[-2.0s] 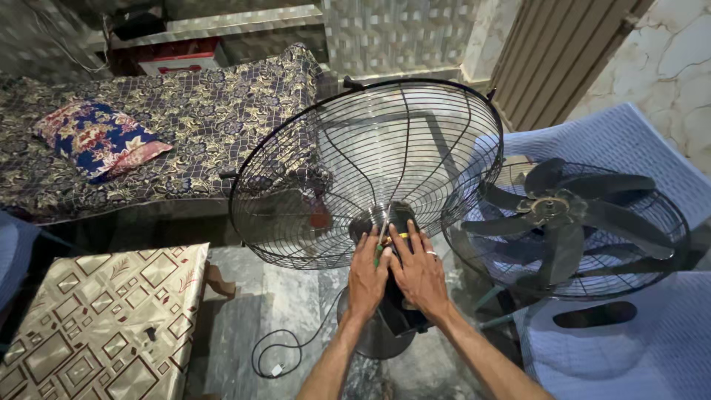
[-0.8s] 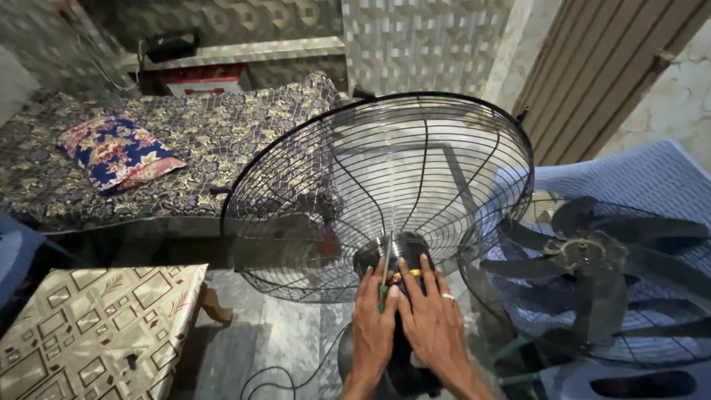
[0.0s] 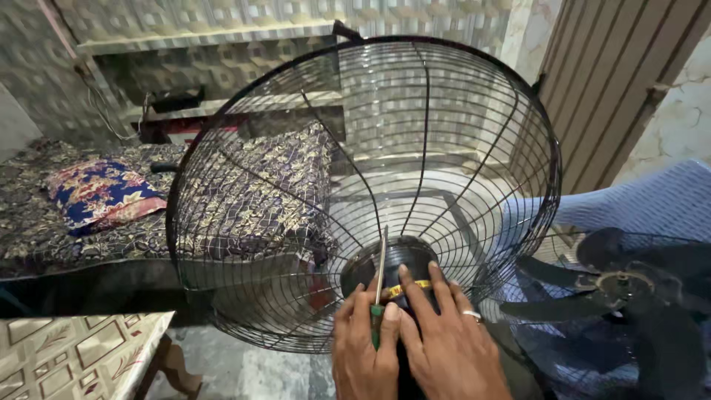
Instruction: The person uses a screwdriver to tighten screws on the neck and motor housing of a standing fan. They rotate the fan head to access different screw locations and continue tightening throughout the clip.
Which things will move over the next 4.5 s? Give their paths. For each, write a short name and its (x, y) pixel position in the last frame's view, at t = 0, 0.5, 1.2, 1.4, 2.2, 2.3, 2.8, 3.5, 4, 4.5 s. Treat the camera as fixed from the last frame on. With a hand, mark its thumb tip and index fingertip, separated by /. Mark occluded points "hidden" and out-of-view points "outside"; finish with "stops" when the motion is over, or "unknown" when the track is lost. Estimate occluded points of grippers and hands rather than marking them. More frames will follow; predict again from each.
green-handled screwdriver: (378, 300) (373, 273) (363, 269) (363, 268) (360, 261) (359, 262) (377, 262) (443, 246) (494, 259) (490, 250)
black standing fan with rear grille: (387, 258) (387, 242) (374, 238) (373, 234) (366, 228) (365, 230) (362, 232) (361, 238) (361, 248) (358, 244)
left hand: (393, 307)/(385, 299) (389, 274)/(373, 262) (379, 273)/(359, 258) (379, 272)/(359, 256) (374, 268)/(357, 257) (373, 265)/(354, 252) (388, 264)/(370, 251) (437, 264)/(433, 226) (498, 281)/(481, 273) (497, 272)/(479, 257)
right hand: (403, 318)/(406, 268) (405, 311)/(396, 276) (395, 307)/(388, 268) (399, 306)/(389, 266) (388, 282)/(389, 265) (398, 287)/(389, 261) (400, 275)/(385, 249) (419, 266)/(408, 242) (403, 282)/(385, 239) (409, 274)/(383, 234)

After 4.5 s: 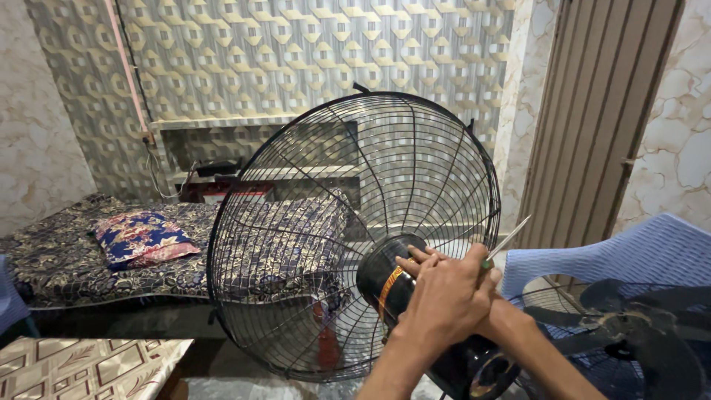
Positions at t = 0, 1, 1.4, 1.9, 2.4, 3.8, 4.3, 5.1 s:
green-handled screwdriver: (490, 258) (500, 250) (501, 247) (444, 239) (443, 239) (496, 252) (494, 250) (497, 238)
black standing fan with rear grille: (387, 262) (383, 271) stops
left hand: (496, 273)/(482, 266) (508, 262)/(491, 249) (509, 262)/(489, 250) (448, 249)/(438, 248) (450, 248)/(438, 241) (493, 280)/(486, 254) stops
right hand: (428, 301)/(406, 263) (464, 305)/(442, 270) (465, 299)/(443, 263) (441, 318)/(453, 279) (430, 322)/(432, 274) (439, 301)/(418, 256) (447, 299)/(434, 250) (465, 286)/(448, 260)

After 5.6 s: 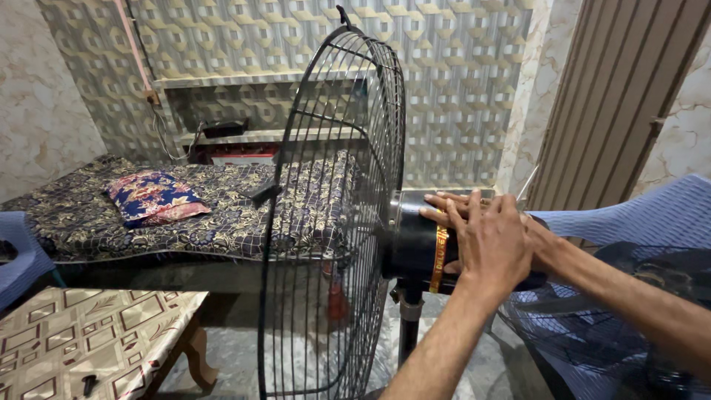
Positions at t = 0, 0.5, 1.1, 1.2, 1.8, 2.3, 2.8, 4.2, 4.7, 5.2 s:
green-handled screwdriver: (520, 196) (495, 208) (424, 279) (413, 288) (404, 292) (431, 331) (438, 333) stops
left hand: (509, 238)/(501, 207) (506, 214)/(490, 196) (438, 291)/(424, 272) (428, 291)/(420, 279) (416, 298)/(406, 297) (442, 337)/(429, 331) (448, 339)/(444, 335) (446, 333)/(449, 338) stops
right hand: (479, 253)/(464, 221) (459, 251)/(433, 210) (435, 254)/(420, 204) (433, 252)/(418, 202) (428, 250)/(415, 199) (427, 248)/(417, 197) (428, 249)/(419, 197) (465, 307)/(436, 271) (473, 332)/(444, 293) (459, 330)/(445, 289)

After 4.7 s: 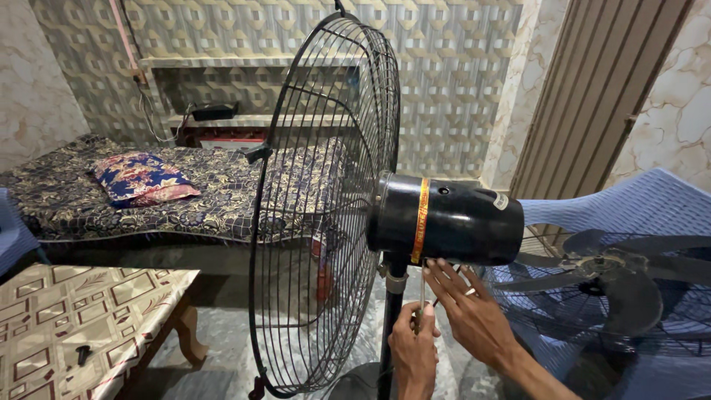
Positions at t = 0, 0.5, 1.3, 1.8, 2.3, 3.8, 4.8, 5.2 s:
left hand: (429, 307)/(431, 312) (429, 306)/(429, 309) (431, 302)/(429, 304) (429, 302)/(427, 299) (431, 306)/(430, 304) (423, 303)/(426, 302) (411, 305)/(417, 303) (429, 312)/(405, 308)
right hand: (455, 306)/(429, 270) (441, 304)/(430, 266) (429, 280)/(427, 258) (425, 276)/(424, 260) (426, 268)/(426, 259) (424, 272)/(420, 259) stops

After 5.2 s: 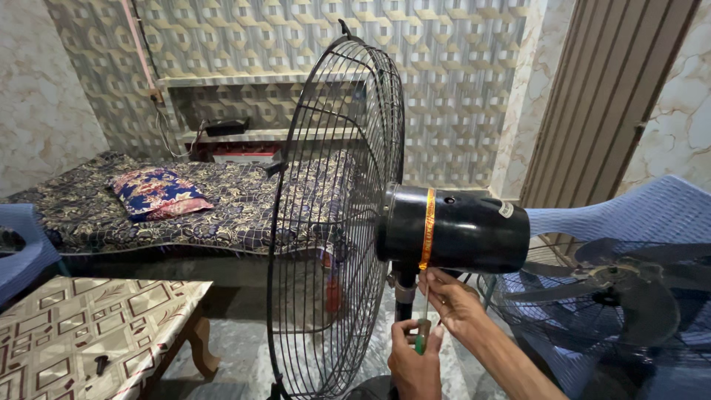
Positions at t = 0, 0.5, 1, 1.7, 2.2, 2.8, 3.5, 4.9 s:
left hand: (441, 325)/(416, 320) (413, 320)/(437, 328) (415, 326)/(429, 338) (411, 326)/(423, 338) (419, 328)/(419, 339) (408, 326)/(421, 335) (408, 321)/(429, 340) (418, 324)/(428, 337)

